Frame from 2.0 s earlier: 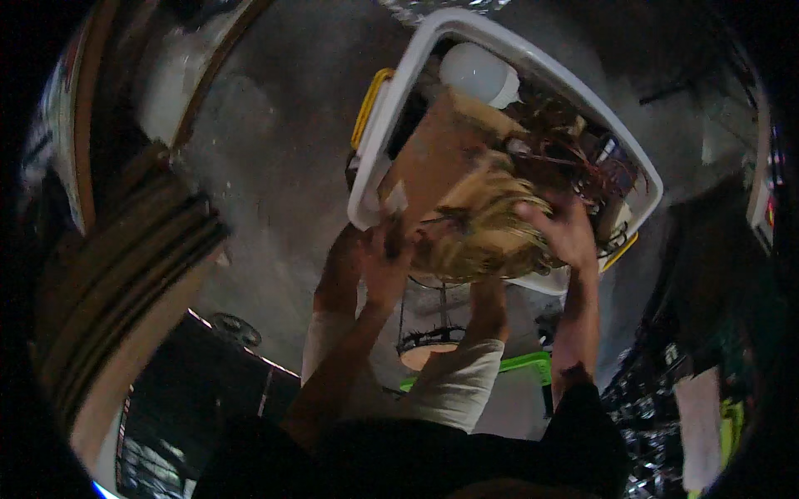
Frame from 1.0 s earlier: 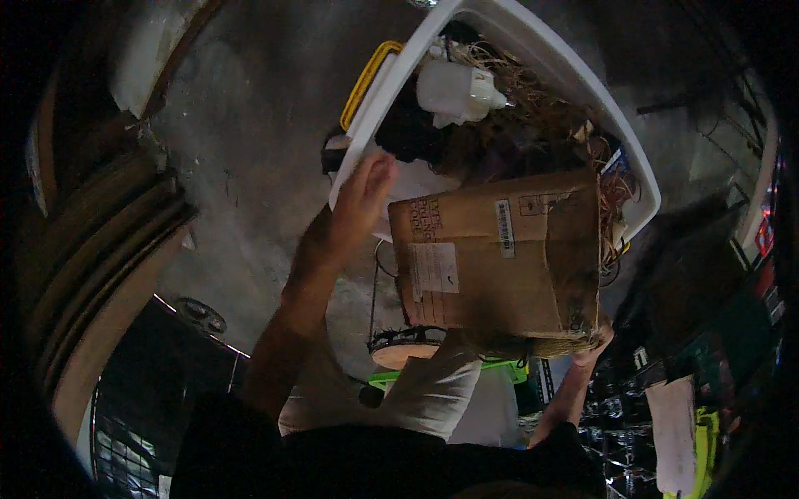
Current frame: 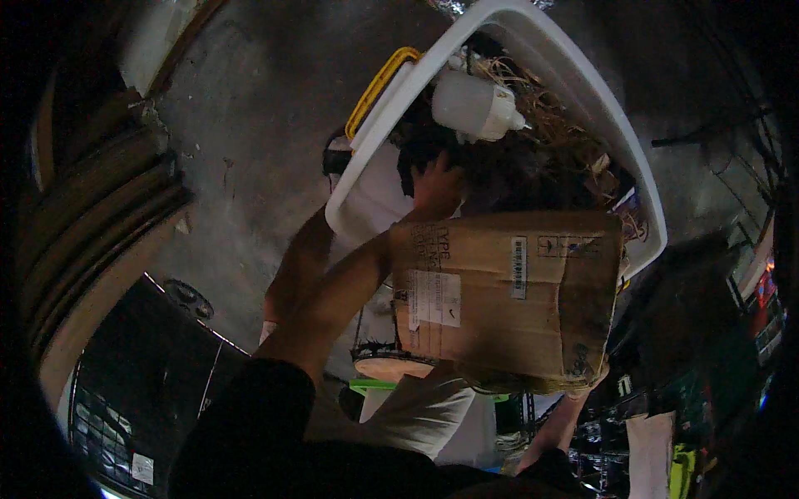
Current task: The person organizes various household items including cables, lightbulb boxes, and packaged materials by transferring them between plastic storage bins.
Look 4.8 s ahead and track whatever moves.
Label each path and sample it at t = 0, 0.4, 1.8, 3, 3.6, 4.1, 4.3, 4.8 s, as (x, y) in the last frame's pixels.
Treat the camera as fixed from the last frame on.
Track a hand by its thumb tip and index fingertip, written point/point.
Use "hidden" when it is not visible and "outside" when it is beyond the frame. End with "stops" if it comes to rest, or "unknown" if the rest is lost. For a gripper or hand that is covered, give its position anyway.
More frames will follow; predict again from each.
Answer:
brown cardboard box: (509, 297) (498, 289) (505, 224) (567, 308) stops
coil of tan wire: (531, 385) (521, 380) (474, 292) (529, 230) stops
large white light bulb: (476, 106) (476, 106) (277, 136) (567, 134) (601, 174) (601, 174) (601, 174) hidden
white power strips wrapped in dark cord: hidden hidden (597, 293) (597, 293) (581, 277) (542, 249) (528, 217) (471, 103)
left hand: (459, 186)/(457, 172) (432, 156)/(419, 127) (224, 175)/(239, 141) (501, 108)/(550, 61) (520, 130)/(520, 101) (523, 243)/(513, 220) (503, 220)/(507, 213) (461, 108)/(444, 74)
right hand: (580, 353)/(579, 345) (573, 355)/(578, 343) (479, 286)/(506, 256) (495, 310)/(505, 297) (558, 303)/(577, 288) (528, 299)/(546, 272) (507, 279)/(531, 251) (506, 253)/(509, 232)

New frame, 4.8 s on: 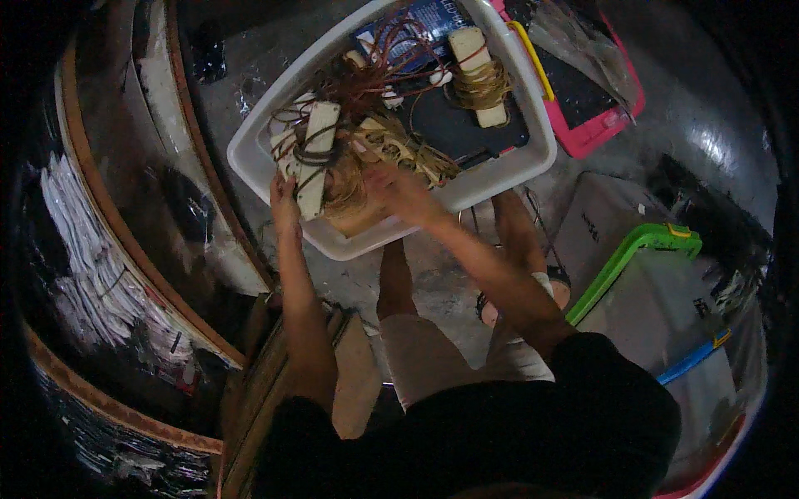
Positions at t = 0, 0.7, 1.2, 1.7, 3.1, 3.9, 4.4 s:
white power strips wrapped in dark cord: (310, 152) (300, 123) (286, 143) stops
white power strip wrapped in tan cord: (478, 79) (398, 125) (330, 119) (327, 125) stops
flat black slab: (462, 122) (462, 122) (462, 122) (462, 111) (448, 158) (450, 119) (431, 114)
left hand: (290, 176)/(282, 171) (265, 122)/(259, 122) (352, 135)/(340, 128) (472, 180)/(464, 159) (449, 135)/(444, 116) (433, 132)/(415, 98) (494, 43)/(474, 14)
right hand: (370, 187)/(365, 174) (405, 141)/(421, 114) (372, 155)/(390, 150) (499, 122)/(524, 124) (441, 230)/(445, 204) (481, 156)/(498, 132) (598, 156)/(593, 156)

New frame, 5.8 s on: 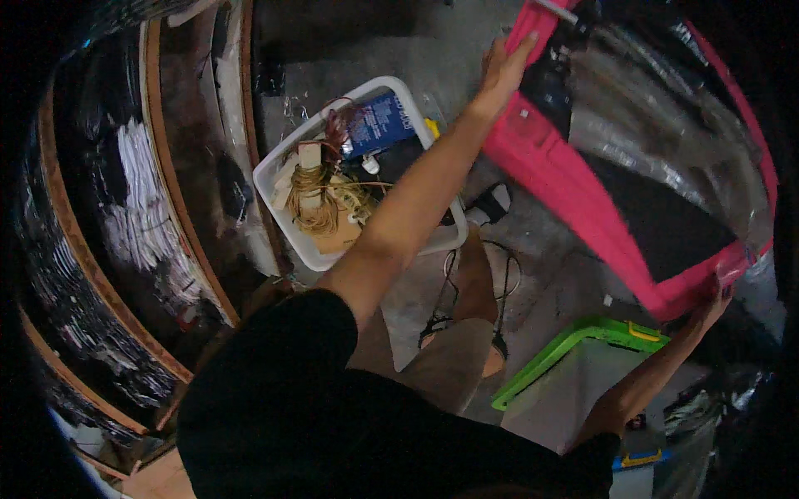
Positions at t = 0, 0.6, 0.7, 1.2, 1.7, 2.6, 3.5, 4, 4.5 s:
pink lid with black and clear plastic on top: (637, 156) (331, 191) (317, 192) (330, 198) (324, 193) (344, 185) (344, 195) (349, 190) (342, 194)
left hand: (533, 37)/(513, 41) (271, 220)/(287, 213) (271, 219)/(286, 212) (293, 222)/(300, 218) (284, 227)/(285, 219) (286, 226)/(294, 223) (280, 234)/(274, 228) (284, 226)/(286, 222) (297, 216)/(298, 208)
right hand: (721, 275)/(727, 268) (529, 154)/(554, 129) (475, 139)/(494, 111) (467, 173)/(489, 147) (444, 173)/(469, 144) (450, 154)/(465, 146) (438, 155)/(458, 148) (450, 163)/(478, 143) (459, 156)/(472, 135)

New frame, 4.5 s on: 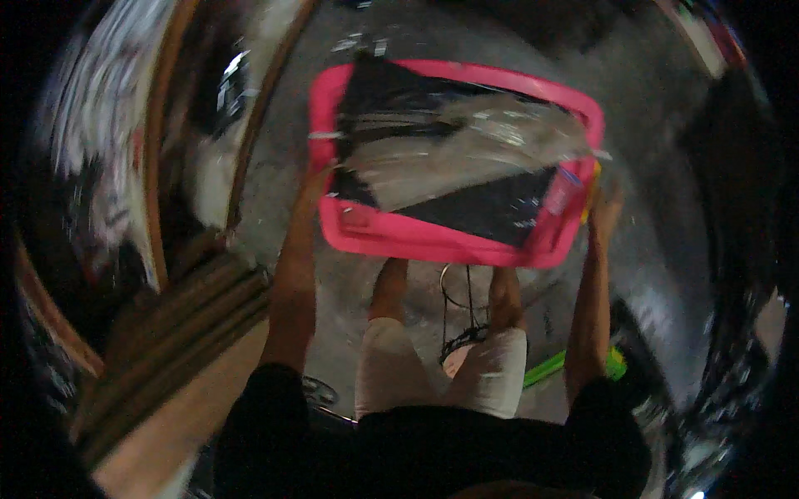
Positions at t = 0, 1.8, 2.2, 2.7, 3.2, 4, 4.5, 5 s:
left hand: (333, 161)/(326, 152) (364, 170)/(362, 151) (317, 209)/(322, 198) (359, 199)/(363, 189) (535, 315)/(535, 298) outside outside outside
right hand: (592, 185)/(603, 173) (383, 182)/(367, 159) (424, 295)/(425, 274) (500, 484)/(509, 478) outside outside outside outside

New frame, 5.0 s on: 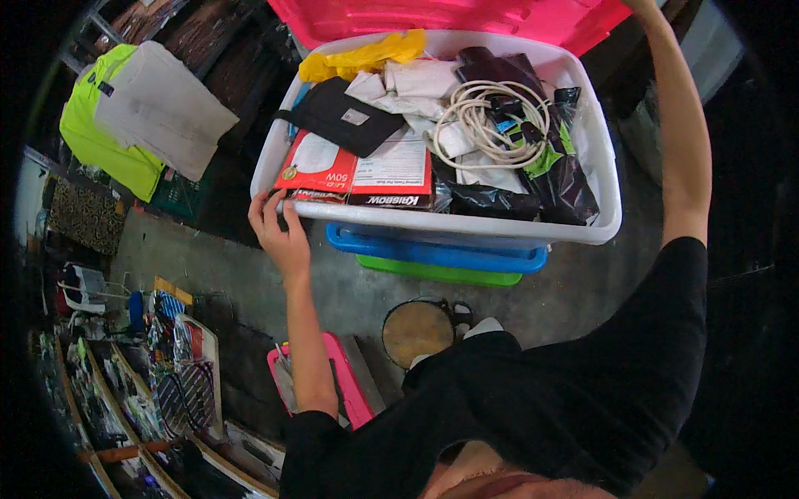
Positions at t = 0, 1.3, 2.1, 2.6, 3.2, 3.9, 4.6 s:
pink ribbed lid: (449, 15) (484, 32) (613, 202) (582, 337) (550, 294) (542, 291) (533, 309)
left hand: (286, 204)/(280, 193) (295, 207)/(280, 188) (303, 223)/(276, 218) (401, 406)/(392, 400) (477, 471)/(475, 473) (487, 498)/outside (398, 436)/(397, 433)
right hand: outside (498, 24)/(491, 21) (534, 143)/(541, 126) (548, 276)/(554, 271) (548, 307)/(564, 291) (525, 322)/(532, 309) (552, 283)/(551, 273)

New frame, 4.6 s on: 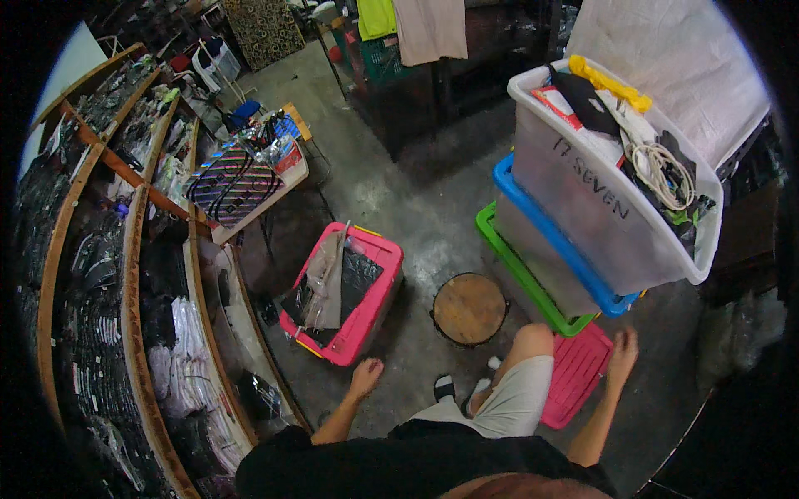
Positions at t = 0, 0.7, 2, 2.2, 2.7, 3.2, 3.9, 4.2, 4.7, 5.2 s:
red and white lightbulb box: (568, 115) (568, 115) (568, 115) (572, 135) (597, 95) (585, 113) (579, 133) stops
black pouch with strap: (587, 104) (587, 104) (587, 104) (587, 104) (599, 88) (592, 96) (575, 103) stops
yellow plastic bag: (609, 82) (609, 82) (609, 82) (609, 82) (609, 82) (609, 82) (604, 77) (609, 58) (689, 87) (689, 87)
left hand: (375, 369)/(374, 368) (441, 236)/(440, 237) (342, 230)/(339, 241) (389, 184)/(385, 196) (387, 205)/(384, 216) (360, 204)/(358, 216) (385, 175)/(380, 191) (412, 157)/(407, 171) (500, 110)/(493, 122) (557, 108)/(548, 104)
right hand: (614, 333)/(616, 326) (668, 261)/(672, 258) (548, 129)/(548, 126) (520, 117)/(518, 119) (601, 101)/(600, 103) (573, 113)/(578, 117) (628, 126)/(637, 133) (629, 112)/(633, 117) (708, 242)/(714, 239) (595, 107)/(597, 108)

